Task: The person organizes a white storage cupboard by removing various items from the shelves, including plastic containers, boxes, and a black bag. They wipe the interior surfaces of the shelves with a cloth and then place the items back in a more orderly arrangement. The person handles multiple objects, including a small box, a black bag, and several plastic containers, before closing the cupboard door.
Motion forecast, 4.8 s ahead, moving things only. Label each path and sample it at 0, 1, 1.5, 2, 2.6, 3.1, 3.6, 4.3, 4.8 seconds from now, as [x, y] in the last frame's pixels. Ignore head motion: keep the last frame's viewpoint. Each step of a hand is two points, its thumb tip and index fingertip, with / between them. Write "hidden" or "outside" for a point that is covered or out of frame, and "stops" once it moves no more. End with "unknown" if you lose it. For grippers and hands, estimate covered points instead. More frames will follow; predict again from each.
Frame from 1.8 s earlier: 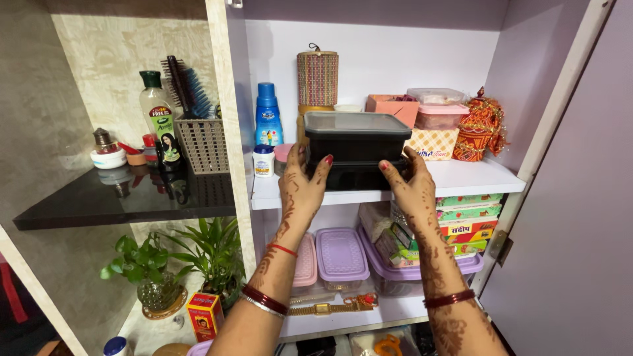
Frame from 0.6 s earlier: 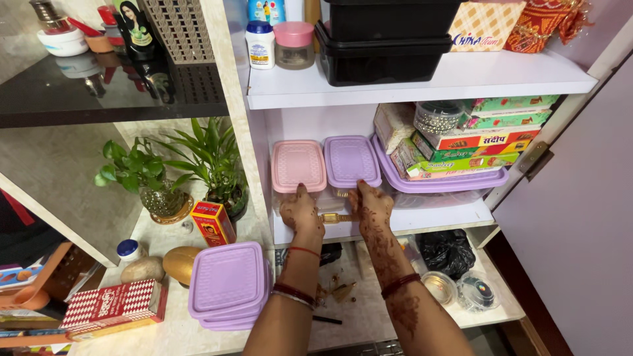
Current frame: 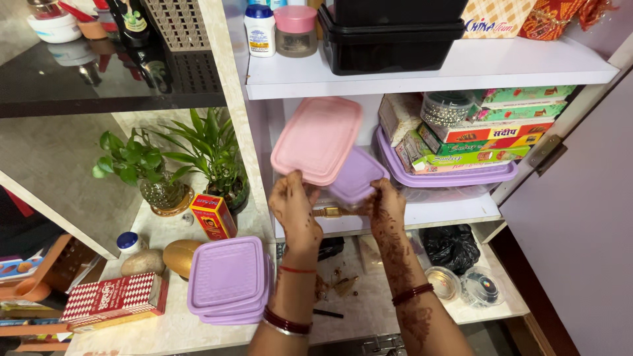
pink-lidded plastic container: [316, 141] [336, 163] [344, 167] [373, 173] outside outside [33, 10] stops
small rectangular purple-lidded container: [354, 176] [344, 197] [347, 203] [365, 231] [18, 81] [51, 51] [52, 70] stops
left hand: [297, 173]/[301, 180] [295, 160]/[288, 163] [299, 165]/[299, 163] [322, 196]/[297, 167] outside outside [1, 13]/outside [319, 206]/[308, 196] [311, 204]/[316, 207]
right hand: [377, 182]/[373, 185] [389, 162]/[379, 169] [385, 170]/[380, 176] [447, 192]/[435, 179] outside outside [64, 1]/outside [359, 199]/[358, 201] [372, 201]/[368, 205]

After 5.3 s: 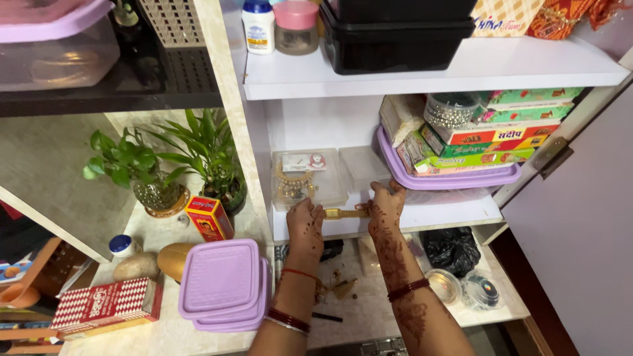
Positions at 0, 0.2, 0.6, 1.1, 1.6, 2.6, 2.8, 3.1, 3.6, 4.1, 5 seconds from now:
clear jewelry box with gold necklace: [308, 178] [306, 180] [298, 179] [293, 182] [289, 181] [335, 216] [343, 229] [267, 261] [177, 280] [172, 281] [170, 284]
narrow clear plastic box: [364, 170] [358, 172] [340, 166] [319, 178] [313, 169] [379, 203] [395, 215] [325, 249] [222, 264] stops
gold wristwatch: [333, 213] [333, 213] [333, 213] [333, 213] [333, 213] [333, 213] [333, 213] [333, 213] [333, 213] [333, 213] [337, 225]
small red and orange ornament: [363, 209] [363, 209] [363, 209] [363, 209] [363, 209] [363, 209] [363, 209] [363, 209] [363, 209] [363, 209] [379, 217]
left hand: [307, 200]/[310, 199] [304, 198]/[309, 200] [303, 198]/[309, 203] [302, 200]/[307, 203] [297, 197]/[302, 199] [333, 225]/[307, 218] [362, 259]/[317, 227] [250, 300]/[230, 265] [139, 291]/[149, 284] [91, 293]/[138, 281] [356, 240]/[345, 211]
right hand: [374, 185]/[388, 183] [368, 177]/[381, 185] [364, 187]/[358, 188] [334, 184]/[354, 177] [321, 171]/[347, 177] [407, 209]/[399, 202] [430, 223]/[416, 209] [368, 267]/[359, 246] [236, 286]/[270, 271] [258, 272]/[273, 275] [390, 217]/[387, 207]

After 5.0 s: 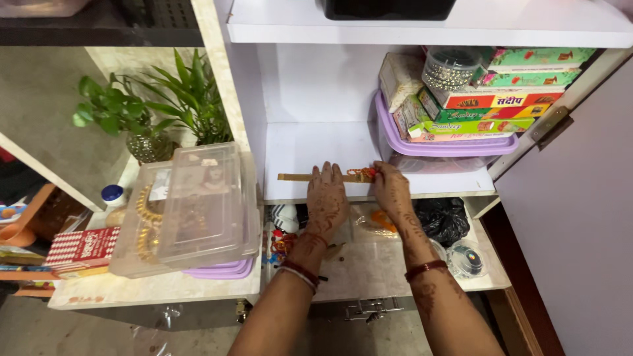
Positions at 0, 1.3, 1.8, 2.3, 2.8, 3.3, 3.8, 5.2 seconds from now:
gold wristwatch: [324, 178] [323, 184] [340, 188] [325, 240] [144, 328] [90, 296] [102, 286] [64, 313]
small red and orange ornament: [368, 172] [344, 222] hidden hidden hidden hidden hidden hidden
left hand: [343, 193]/[333, 164] [326, 182]/[322, 183] [340, 194]/[341, 186] [337, 258]/[331, 236] [147, 351]/[149, 324] [89, 306]/[81, 287] [94, 298]/[80, 285] [209, 252]/[181, 177]
right hand: [379, 172]/[376, 162] [346, 214]/[339, 210] [359, 188]/[349, 181] [334, 234]/[334, 232] [184, 330]/[176, 317] [132, 300]/[122, 285] [138, 277]/[144, 285] [206, 223]/[186, 172]

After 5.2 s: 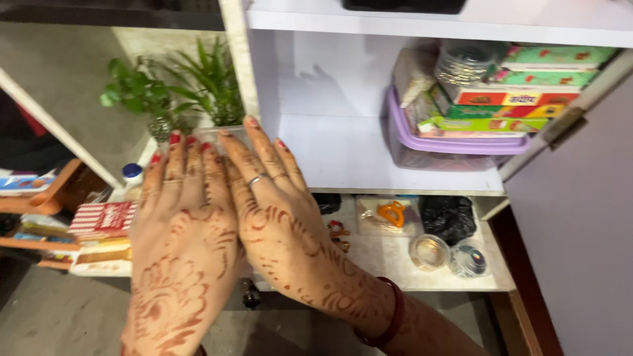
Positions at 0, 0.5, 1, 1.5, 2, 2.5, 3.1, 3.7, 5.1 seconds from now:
large purple-lidded plastic tub: [457, 145] [457, 145] [440, 151] [439, 155] [412, 165] [417, 162] stops
pair of green and white Apple boxes: [549, 65] [549, 65] [549, 65] [549, 65] [549, 65] [549, 65] [488, 77] [519, 72] [454, 243]
left hand: [230, 220]/[210, 148] [380, 184]/[377, 143] [404, 127]/[396, 129] [397, 136]/[394, 138] [361, 145]/[356, 142] [375, 118]/[368, 95] [453, 118]/[453, 102] [472, 123]/[466, 117] [422, 252]/[396, 228]
right hand: [230, 192]/[215, 143] [392, 171]/[401, 147] [484, 155]/[475, 157] [477, 154]/[468, 156] [446, 170]/[437, 174] [549, 122]/[544, 125] [503, 102]/[534, 59] [517, 115]/[566, 61] [484, 263]/[479, 239]

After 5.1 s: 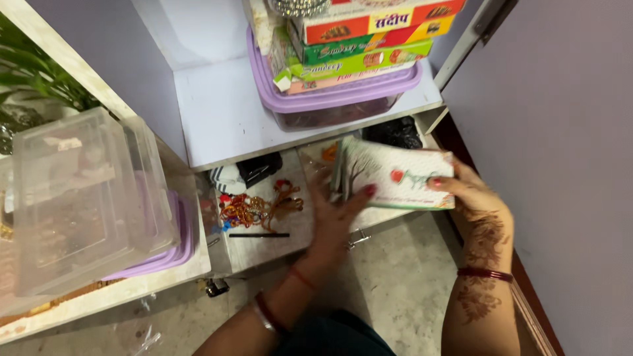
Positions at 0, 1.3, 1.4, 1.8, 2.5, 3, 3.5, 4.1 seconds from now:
pair of green and white Apple boxes: [396, 176] [322, 194] [320, 193] [314, 225] [293, 215] [299, 199] [306, 182] [306, 182]
round clear jar of silver bangles: [299, 6] [299, 6] [299, 6] [299, 6] [299, 6] [299, 6] [299, 6] outside
left hand: [367, 193]/[336, 173] [303, 199]/[289, 193] [300, 198]/[292, 201] [290, 236]/[280, 244] [268, 223]/[267, 234] [280, 207]/[262, 208] [280, 123]/[257, 100] outside
right hand: [430, 182]/[423, 156] [345, 190]/[351, 192] [343, 189]/[348, 191] [336, 213]/[349, 209] [317, 208]/[331, 204] [319, 192]/[334, 203] [428, 84]/[430, 82] outside

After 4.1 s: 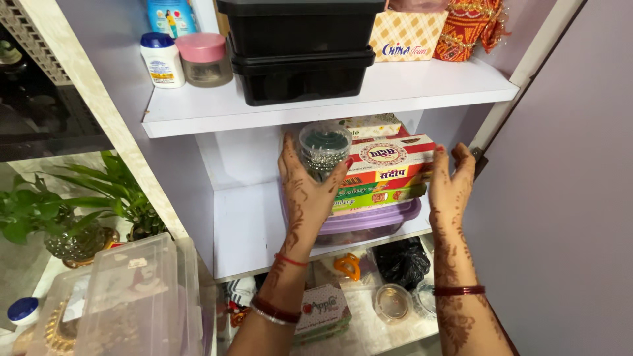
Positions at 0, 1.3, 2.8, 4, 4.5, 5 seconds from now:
round clear jar of silver bangles: [324, 149] [395, 293] [402, 291] stops
stack of red and green Sandeep boxes: [381, 175] [381, 175] [369, 173] [375, 176] [376, 183] [378, 208]
left hand: [346, 163]/[285, 136] [388, 322]/[381, 268] [313, 160]/[314, 162] [308, 156]/[318, 161] [304, 174]/[315, 175] [299, 201]/[312, 191]
right hand: [440, 149]/[460, 145] [381, 317]/[412, 279] [438, 153]/[419, 157] [445, 154]/[430, 162] [446, 165]/[420, 177] [471, 186]/[432, 176]

